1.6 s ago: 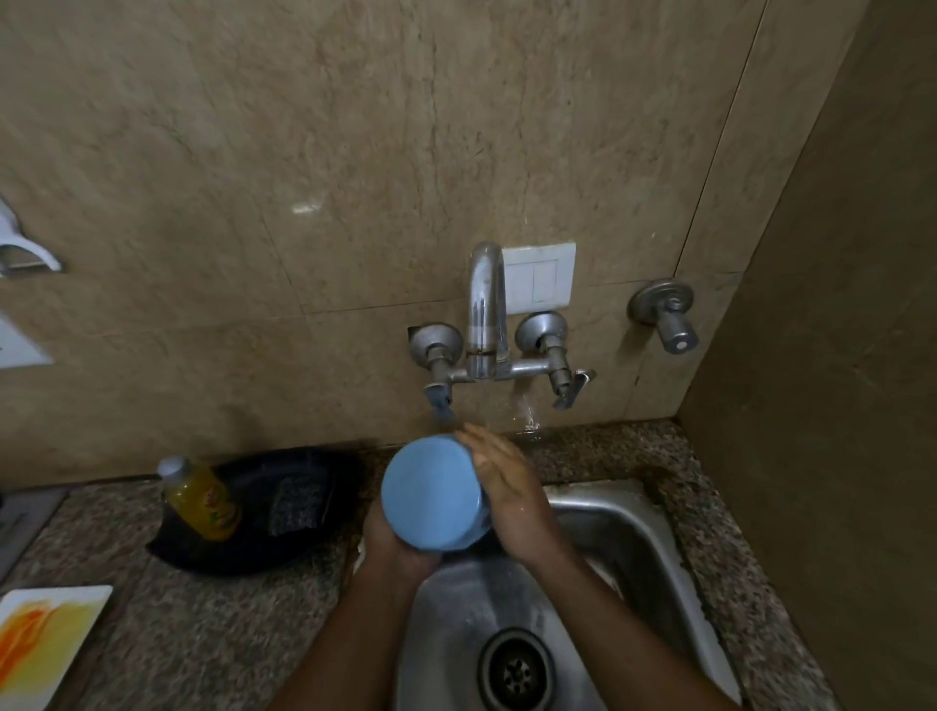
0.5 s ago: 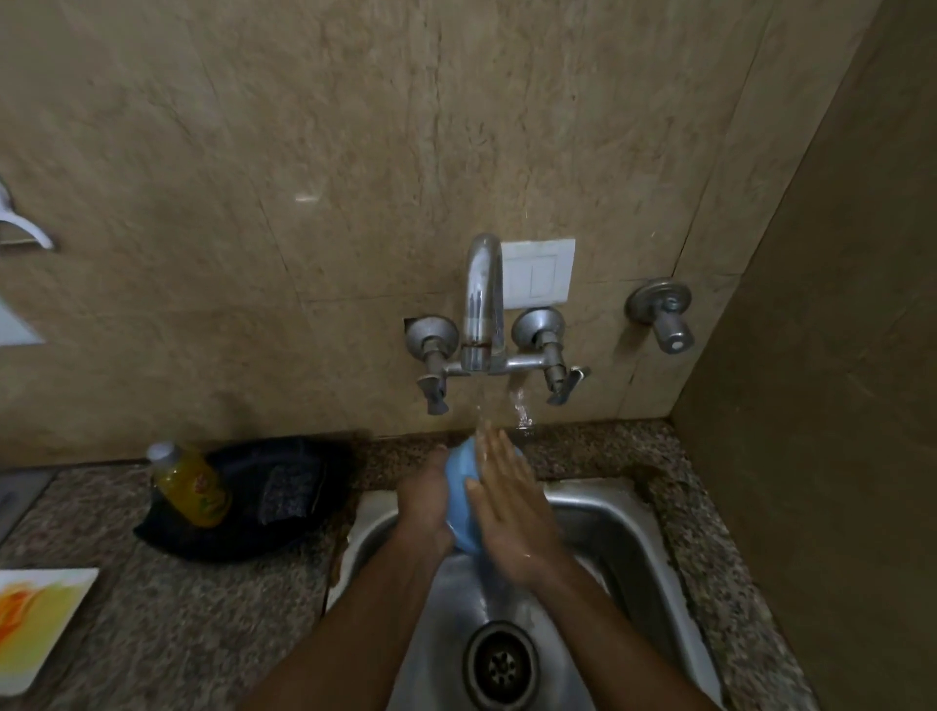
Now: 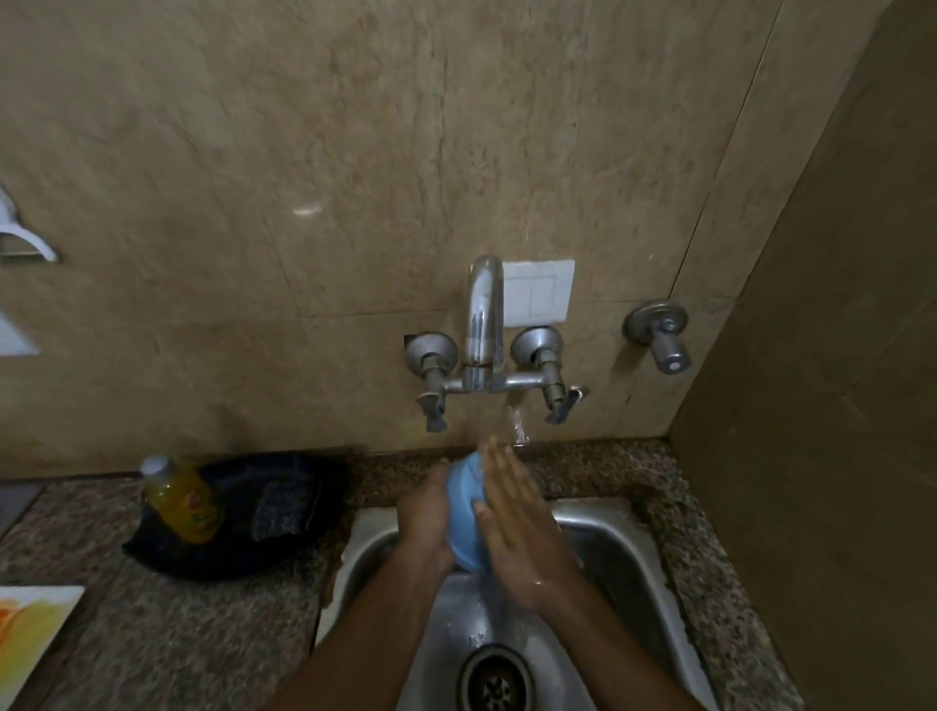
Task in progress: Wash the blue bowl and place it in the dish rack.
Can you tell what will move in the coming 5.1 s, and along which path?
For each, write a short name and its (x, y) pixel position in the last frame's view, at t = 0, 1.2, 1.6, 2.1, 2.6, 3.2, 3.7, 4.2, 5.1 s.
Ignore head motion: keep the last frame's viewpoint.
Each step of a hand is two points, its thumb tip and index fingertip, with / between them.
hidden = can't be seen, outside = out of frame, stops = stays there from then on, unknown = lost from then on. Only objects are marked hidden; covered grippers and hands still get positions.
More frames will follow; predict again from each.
blue plastic bowl: (467, 512) (502, 493) (497, 509) (456, 516) (492, 496) (505, 521) (498, 531) (500, 522) (442, 609)
chrome tap lever handle: (565, 405) (565, 405) (565, 405) (565, 405) (565, 405) (565, 405) (565, 405) (563, 406) (551, 418)
left hand: (450, 464)/(469, 480) (463, 453)/(488, 456) (437, 481)/(464, 483) (418, 485)/(450, 487) (452, 505)/(461, 505) (480, 526)/(490, 495) (459, 490)/(469, 506) (460, 479)/(479, 477) (404, 673)/(419, 541)
right hand: (479, 503)/(486, 448) (521, 500)/(498, 497) (532, 487)/(510, 479) (501, 477)/(485, 465) (531, 506)/(521, 494) (555, 470)/(510, 499) (530, 528)/(501, 515) (552, 406)/(562, 425) (496, 643)/(478, 555)

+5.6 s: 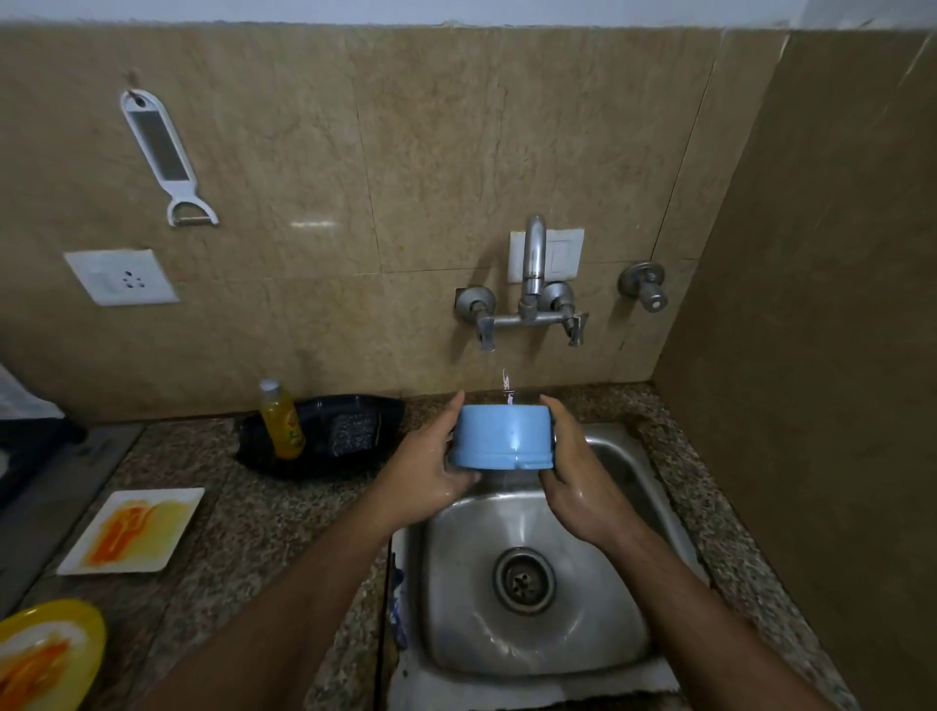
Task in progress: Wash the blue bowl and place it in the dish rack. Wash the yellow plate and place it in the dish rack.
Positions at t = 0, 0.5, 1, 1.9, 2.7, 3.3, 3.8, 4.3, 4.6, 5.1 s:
blue plastic bowl: (504, 437) (493, 417) (492, 418) (366, 487) outside outside outside outside stops
yellow-rimmed round plate: (41, 660) (41, 660) (41, 660) (41, 660) (41, 660) (41, 660) (41, 660) (41, 660) (41, 660) (27, 693)
left hand: (481, 479)/(459, 395) (469, 434)/(448, 393) (461, 454)/(442, 395) (350, 521)/(315, 447) outside outside outside outside outside outside
right hand: (536, 460)/(542, 398) (540, 418)/(537, 377) (534, 425)/(539, 378) (357, 514)/(383, 450) outside outside outside outside outside (79, 646)/(111, 645)

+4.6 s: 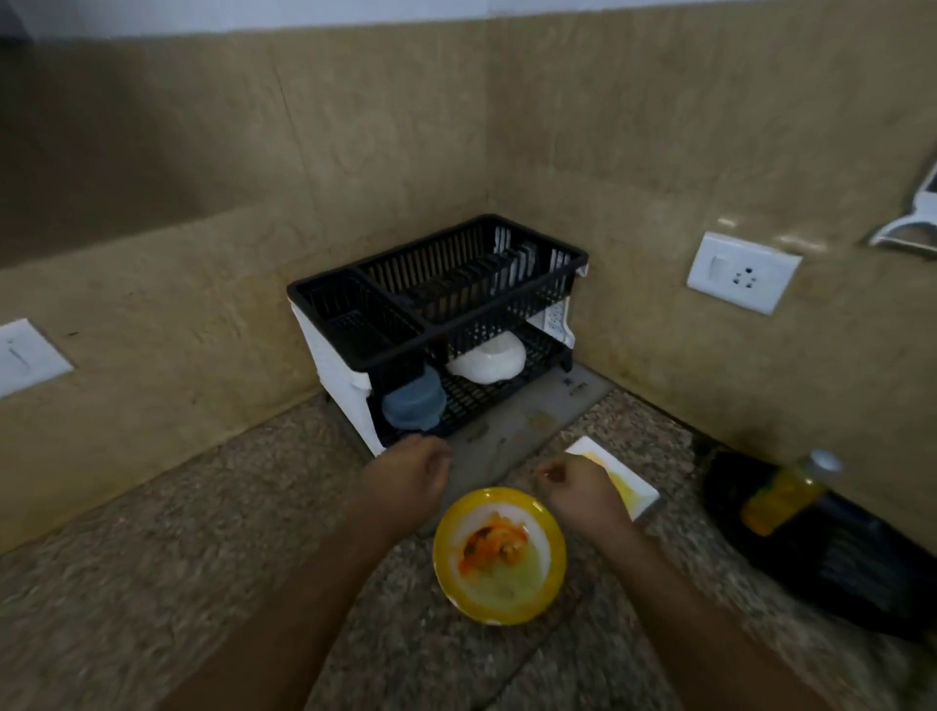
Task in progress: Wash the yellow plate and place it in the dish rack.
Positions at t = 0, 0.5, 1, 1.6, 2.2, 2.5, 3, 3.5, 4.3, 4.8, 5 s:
yellow-rimmed round plate: (499, 556) (499, 553) (625, 601) outside outside outside outside outside outside outside outside
left hand: (444, 458)/(446, 451) (461, 539)/(461, 539) (570, 571)/(561, 587) outside outside outside outside outside outside outside outside
right hand: (538, 475)/(538, 484) (557, 569)/(575, 591) (724, 657)/(699, 647) outside outside outside outside outside outside outside outside

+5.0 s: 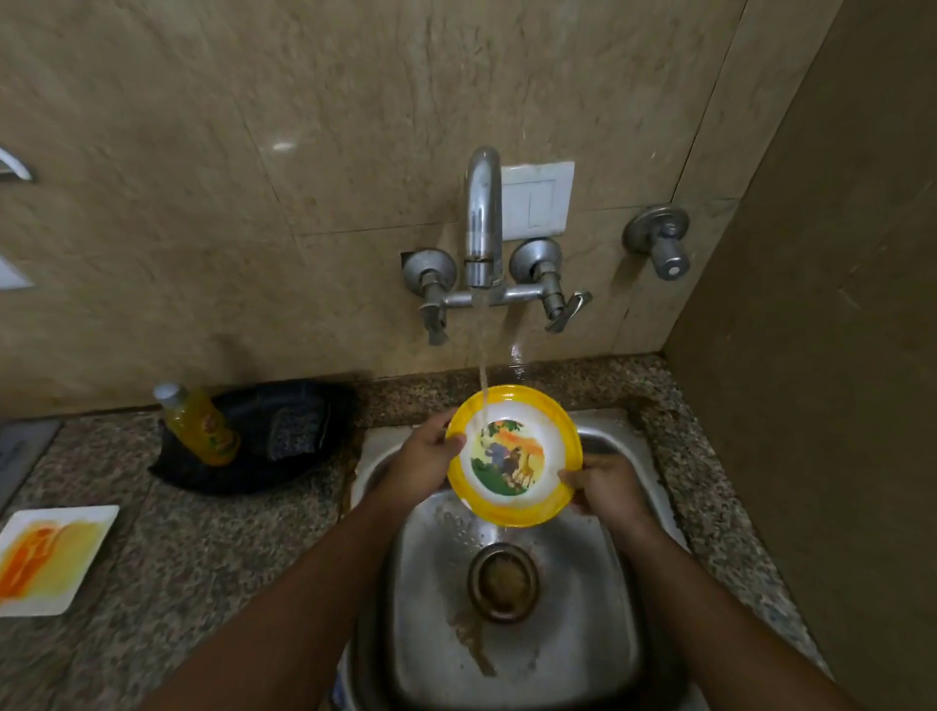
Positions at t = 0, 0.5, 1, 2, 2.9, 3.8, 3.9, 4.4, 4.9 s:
yellow-rimmed round plate: (514, 456) (502, 476) (448, 445) (529, 441) (517, 465) (523, 446) (522, 439) (527, 428) (512, 421)
left hand: (463, 437)/(468, 411) (465, 431)/(473, 432) (414, 402)/(425, 396) (473, 395)/(492, 402) (474, 401)/(483, 418) (471, 392)/(484, 399) (482, 384)/(492, 401) (481, 372)/(495, 391) (487, 351)/(484, 390)
right hand: (560, 478)/(560, 483) (552, 476)/(543, 486) (494, 478)/(483, 470) (574, 458)/(566, 451) (475, 486)/(474, 444) (470, 472)/(476, 419) (457, 483)/(472, 424) (476, 503)/(478, 430) (492, 518)/(467, 445)

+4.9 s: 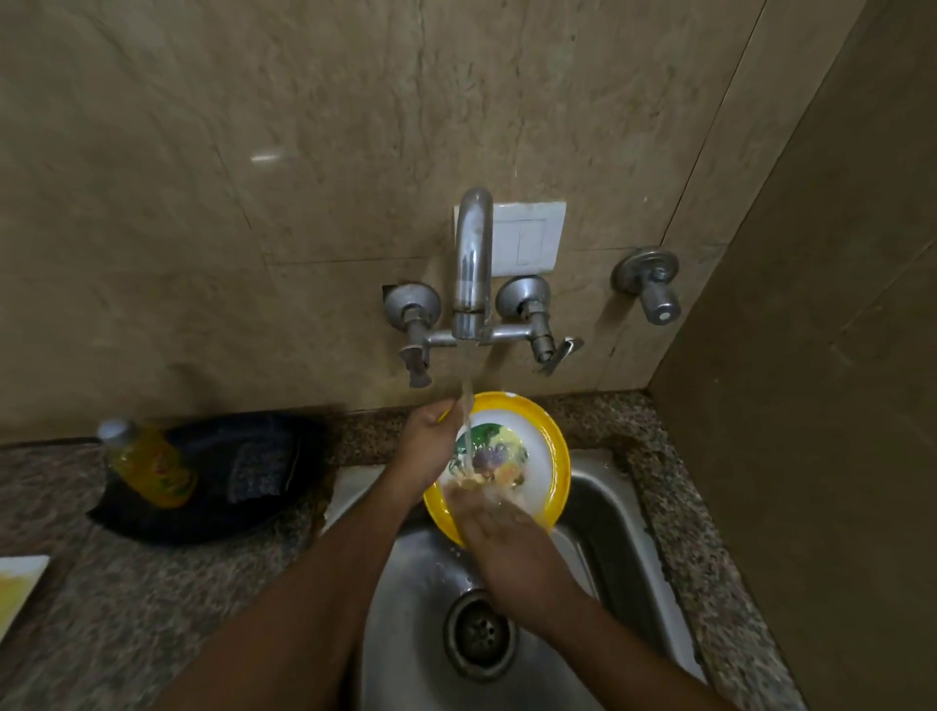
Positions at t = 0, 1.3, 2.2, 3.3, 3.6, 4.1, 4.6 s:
yellow-rimmed round plate: (496, 468) (477, 481) (497, 503) (500, 472) (479, 466) (462, 472) (467, 520)
left hand: (471, 392)/(467, 432) (439, 420)/(454, 429) (453, 457)/(468, 463) (446, 437)/(463, 436) (423, 425)/(436, 425) (411, 431)/(424, 434) (432, 460)/(440, 465)
right hand: (472, 573)/(448, 492) (476, 588)/(451, 525) (447, 515)/(458, 477) (450, 533)/(450, 472) (495, 559)/(486, 495) (494, 541)/(496, 484) (462, 496)/(475, 435)

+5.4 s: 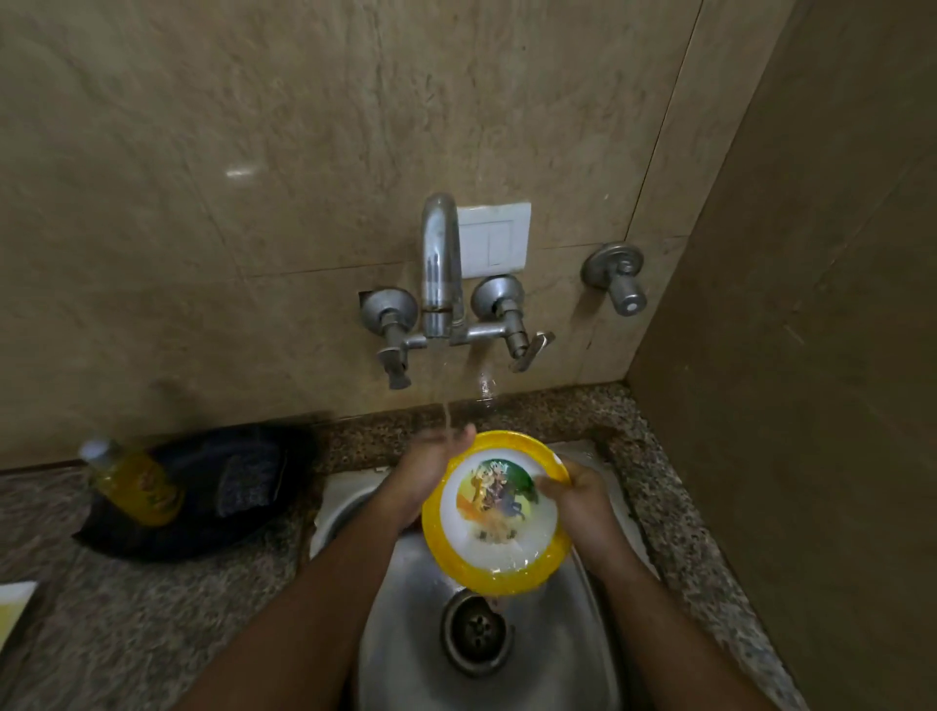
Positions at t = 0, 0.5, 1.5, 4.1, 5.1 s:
yellow-rimmed round plate: (496, 512) (493, 480) (449, 500) (422, 475) (455, 442)
left hand: (480, 425)/(480, 445) (422, 428)/(458, 459) (421, 439)/(442, 456) (363, 483)/(386, 482) (427, 422)/(451, 424)
right hand: (535, 480)/(528, 472) (534, 497)/(525, 460) (479, 514)/(478, 457) (456, 479)/(464, 424) (448, 462)/(444, 410)

